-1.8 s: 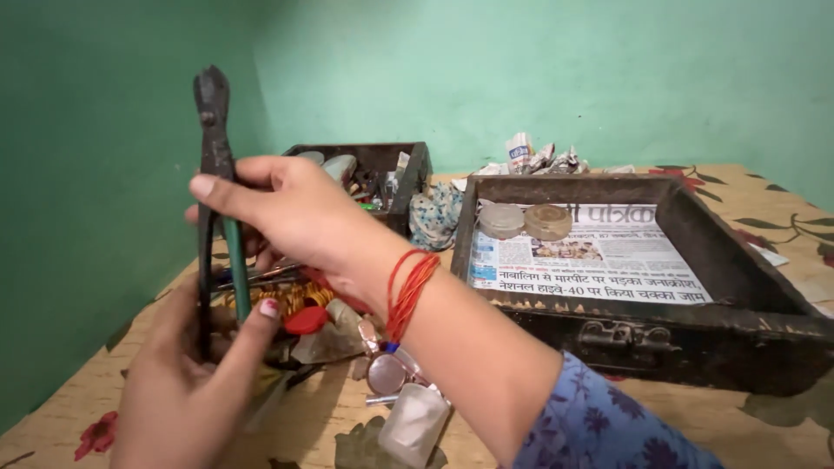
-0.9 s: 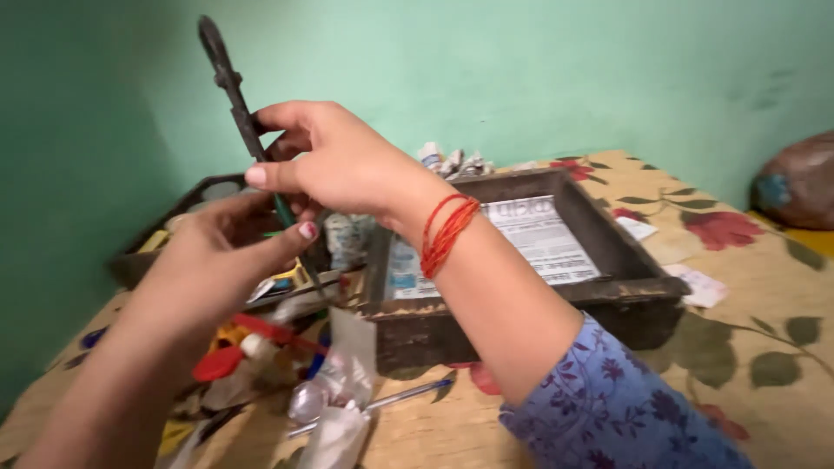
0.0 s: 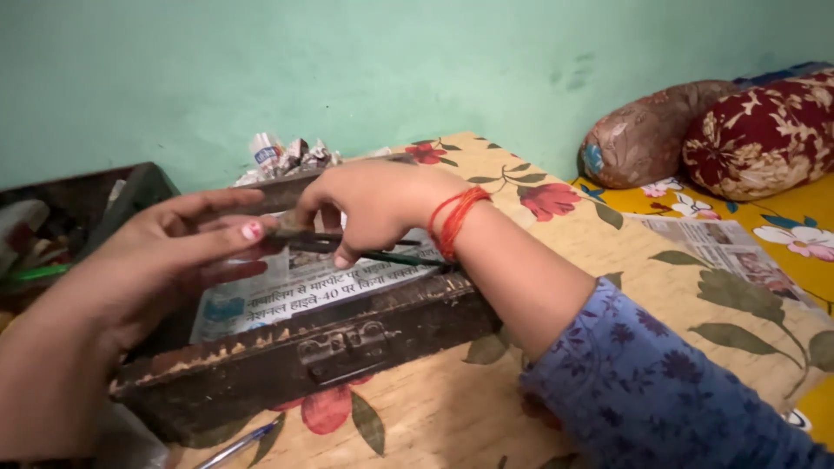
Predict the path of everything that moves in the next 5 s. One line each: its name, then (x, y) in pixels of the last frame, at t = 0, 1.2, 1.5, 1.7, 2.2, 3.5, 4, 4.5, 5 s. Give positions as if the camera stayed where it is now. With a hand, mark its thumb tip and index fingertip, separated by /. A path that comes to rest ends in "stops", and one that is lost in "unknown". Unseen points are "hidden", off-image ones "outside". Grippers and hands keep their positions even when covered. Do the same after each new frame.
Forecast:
large black snips with green handle: (326, 244) (290, 304) (289, 303) (290, 301) (290, 306) (286, 310) (286, 309) (289, 296) (286, 280)
left hand: (250, 232)/(258, 205) (243, 330)/(254, 299) (240, 326)/(252, 294) (243, 330)/(254, 297) (256, 344)/(261, 301) (246, 339)/(248, 304) (249, 340)/(256, 313) (252, 323)/(252, 299) (247, 306)/(250, 285)
right hand: (341, 272)/(304, 228) (335, 305)/(331, 274) (342, 304)/(333, 272) (342, 304)/(331, 276) (347, 306)/(329, 278) (337, 313)/(337, 273) (331, 313)/(339, 282) (327, 300)/(338, 266) (319, 286)/(331, 256)

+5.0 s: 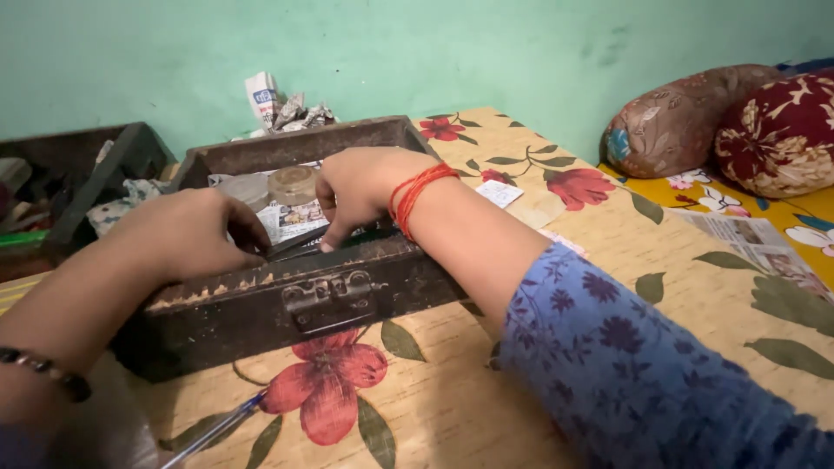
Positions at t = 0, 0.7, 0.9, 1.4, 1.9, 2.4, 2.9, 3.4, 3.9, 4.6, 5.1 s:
large black snips with green handle: (297, 245) (304, 246) (310, 244) (305, 264) (318, 257) (320, 258) (305, 259) (299, 263) (319, 257) stops
left hand: (255, 269)/(259, 249) (262, 275)/(259, 250) (262, 278)/(257, 251) (262, 292)/(257, 265) (266, 285)/(271, 259) (264, 298)/(270, 271) (253, 297)/(263, 278) (249, 297)/(257, 283) (213, 268)/(220, 243) (57, 281)/(57, 251) outside
right hand: (331, 253)/(345, 223) (342, 246)/(343, 222) (344, 248)/(340, 224) (347, 260)/(345, 234) (351, 270)/(346, 238) (360, 274)/(354, 238) (340, 271)/(351, 246) (340, 274)/(345, 248) (285, 240)/(304, 219) (43, 284)/(73, 265) outside

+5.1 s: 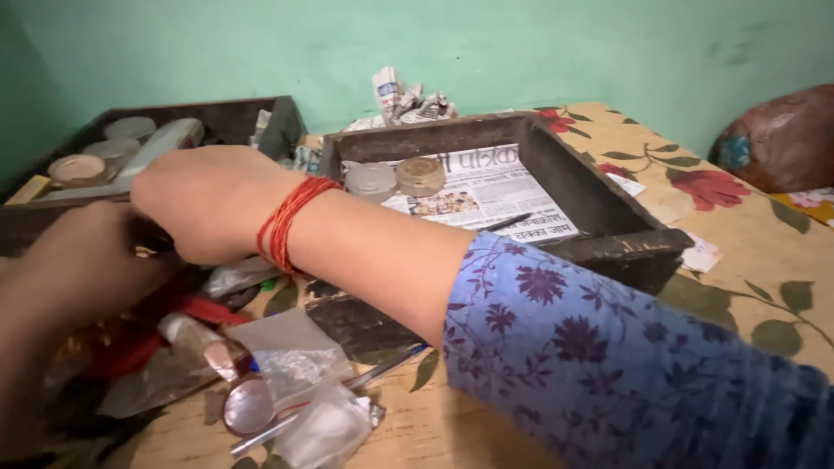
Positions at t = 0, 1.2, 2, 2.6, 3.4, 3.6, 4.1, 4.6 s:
small snips with orange handle: hidden hidden hidden (117, 168) (175, 31) (203, 32) (227, 54) (225, 61)
left hand: (179, 267)/(171, 247) (133, 233)/(130, 212) (136, 207)/(170, 174) (245, 243)/(257, 238) (151, 159)/(89, 85) (146, 167)/(78, 104) (177, 177)/(165, 158) (201, 179)/(187, 161)
right hand: (190, 230)/(176, 222) (199, 262)/(182, 248) (166, 140)/(167, 159) (143, 194)/(153, 195) (200, 58)/(183, 73) (219, 54)/(204, 69) (174, 80)/(222, 89) (190, 104)/(248, 80)

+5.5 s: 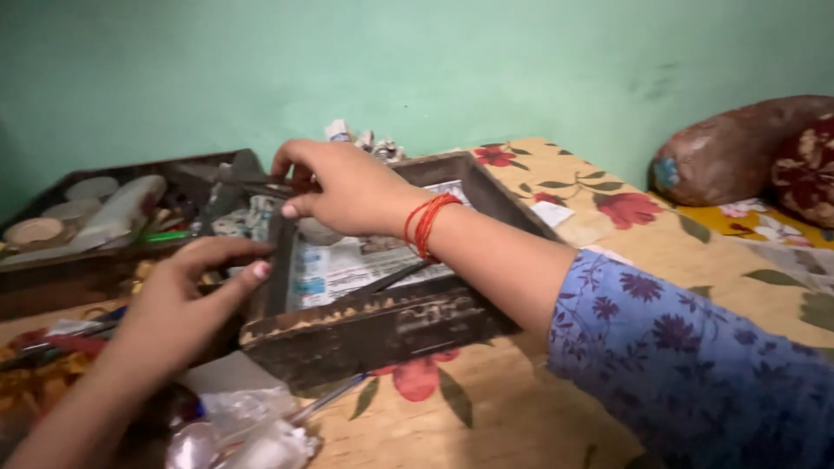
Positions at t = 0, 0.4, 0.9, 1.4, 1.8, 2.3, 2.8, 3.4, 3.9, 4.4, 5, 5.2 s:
small snips with orange handle: (248, 185) (331, 212) (372, 242) (377, 262) (376, 260) (389, 249) (395, 261) (397, 268) (447, 255) stops
left hand: (261, 272)/(261, 251) (293, 235)/(261, 215) (357, 253)/(346, 223) (359, 278)/(359, 259) (361, 274)/(357, 257) (375, 265)/(373, 251) (375, 279)/(371, 266) (374, 287)/(375, 268) (362, 241)/(373, 232) (321, 239)/(323, 228) (248, 289)/(235, 270) (241, 308)/(232, 294)
right hand: (284, 213)/(279, 174) (361, 235)/(356, 199) (398, 257)/(383, 227) (408, 276)/(393, 249) (410, 276)/(396, 248) (424, 258)/(401, 236) (426, 274)/(403, 250) (425, 276)/(414, 257) (408, 251)/(406, 238) (381, 212)/(376, 213) (263, 252)/(262, 248) (243, 276)/(242, 272)

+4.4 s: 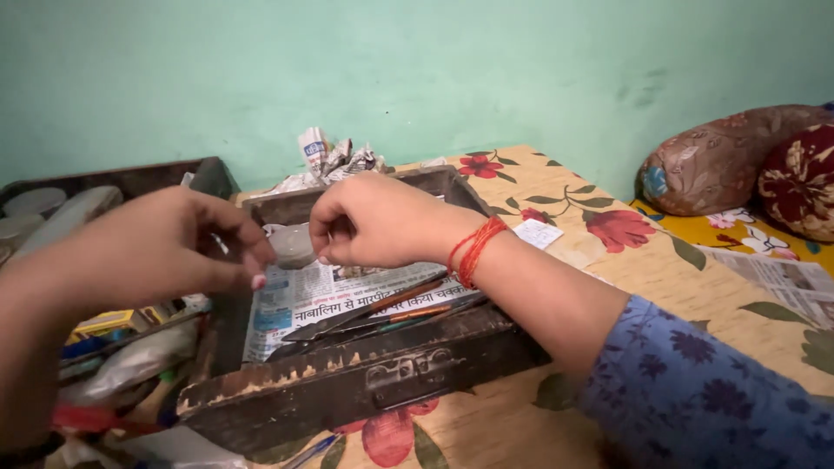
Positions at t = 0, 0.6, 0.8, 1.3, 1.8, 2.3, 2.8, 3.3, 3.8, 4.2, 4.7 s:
blue-handled screwdriver: (91, 345) (91, 345) (91, 345) (91, 345) hidden hidden hidden hidden outside outside outside
flat red plastic stick: hidden (13, 451) (13, 451) (13, 451) (13, 451) (13, 451) (13, 451) (13, 451) (13, 451) (13, 451) outside
translucent teal pen: hidden hidden hidden hidden hidden hidden hidden (30, 375) (30, 375) (44, 345) (41, 357)
left hand: (256, 286)/(261, 270) (159, 354)/(147, 325) (147, 381)/(142, 356) (88, 379)/(87, 361) (54, 386)/(44, 352) outside/(11, 357) outside outside outside/(24, 357) (4, 405)/(41, 333) (7, 396)/(45, 314)
right hand: (332, 253)/(326, 252) (169, 316)/(170, 308) (142, 347)/(143, 339) (138, 360)/(136, 360) (129, 364)/(121, 361) (114, 367)/(115, 355) (112, 365)/(120, 356) (109, 369)/(118, 356) (113, 367)/(118, 357) (114, 367)/(104, 347) (58, 374)/(47, 274)

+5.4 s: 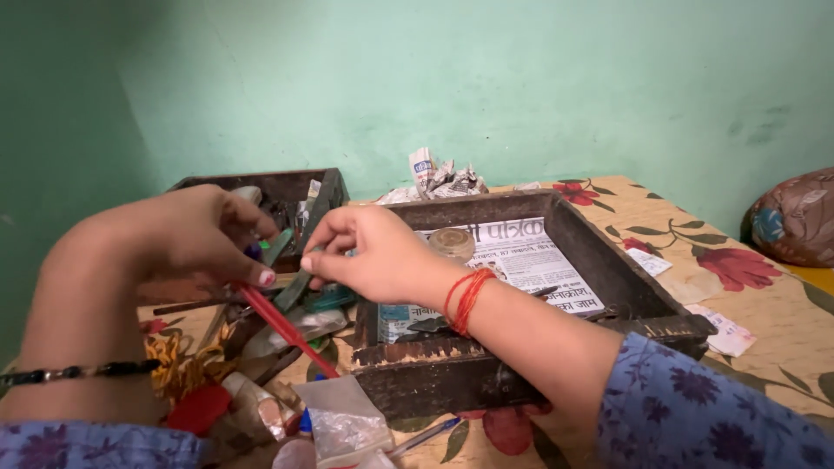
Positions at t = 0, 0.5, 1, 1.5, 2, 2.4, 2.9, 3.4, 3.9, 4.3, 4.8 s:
green-handled pliers: (280, 289) (288, 276) (291, 280) (285, 260) (344, 257) (354, 253) (352, 255) (337, 254) (311, 212) (285, 192) (254, 185)
blue-handled screwdriver: (237, 280) (231, 309) (224, 288) (168, 253) (194, 238) (178, 269) (174, 275) (263, 285) stops
metal tweezers: hidden hidden (225, 256) (248, 215) (264, 192) (230, 228) (246, 299) hidden hidden hidden hidden
flat red plastic stick: (284, 328) (280, 324) (291, 309) (221, 360) stops
left hand: (268, 288)/(268, 244) (262, 280)/(260, 268) (267, 239)/(266, 233) (190, 213)/(186, 199) (199, 196)/(202, 186) (192, 224)/(190, 218) (195, 324)/(216, 288) (373, 214)/(355, 176) (336, 195)/(318, 176) (286, 144)/(267, 128) (242, 122)/(224, 110)
right hand: (308, 262)/(310, 261) (321, 214)/(317, 223) (322, 206)/(319, 215) (338, 192)/(335, 206) (343, 187)/(336, 199) (374, 162)/(363, 183) (372, 167)/(361, 187) (378, 160)/(367, 173) (352, 191)/(343, 182) (339, 268)/(333, 230) (328, 294)/(334, 251)

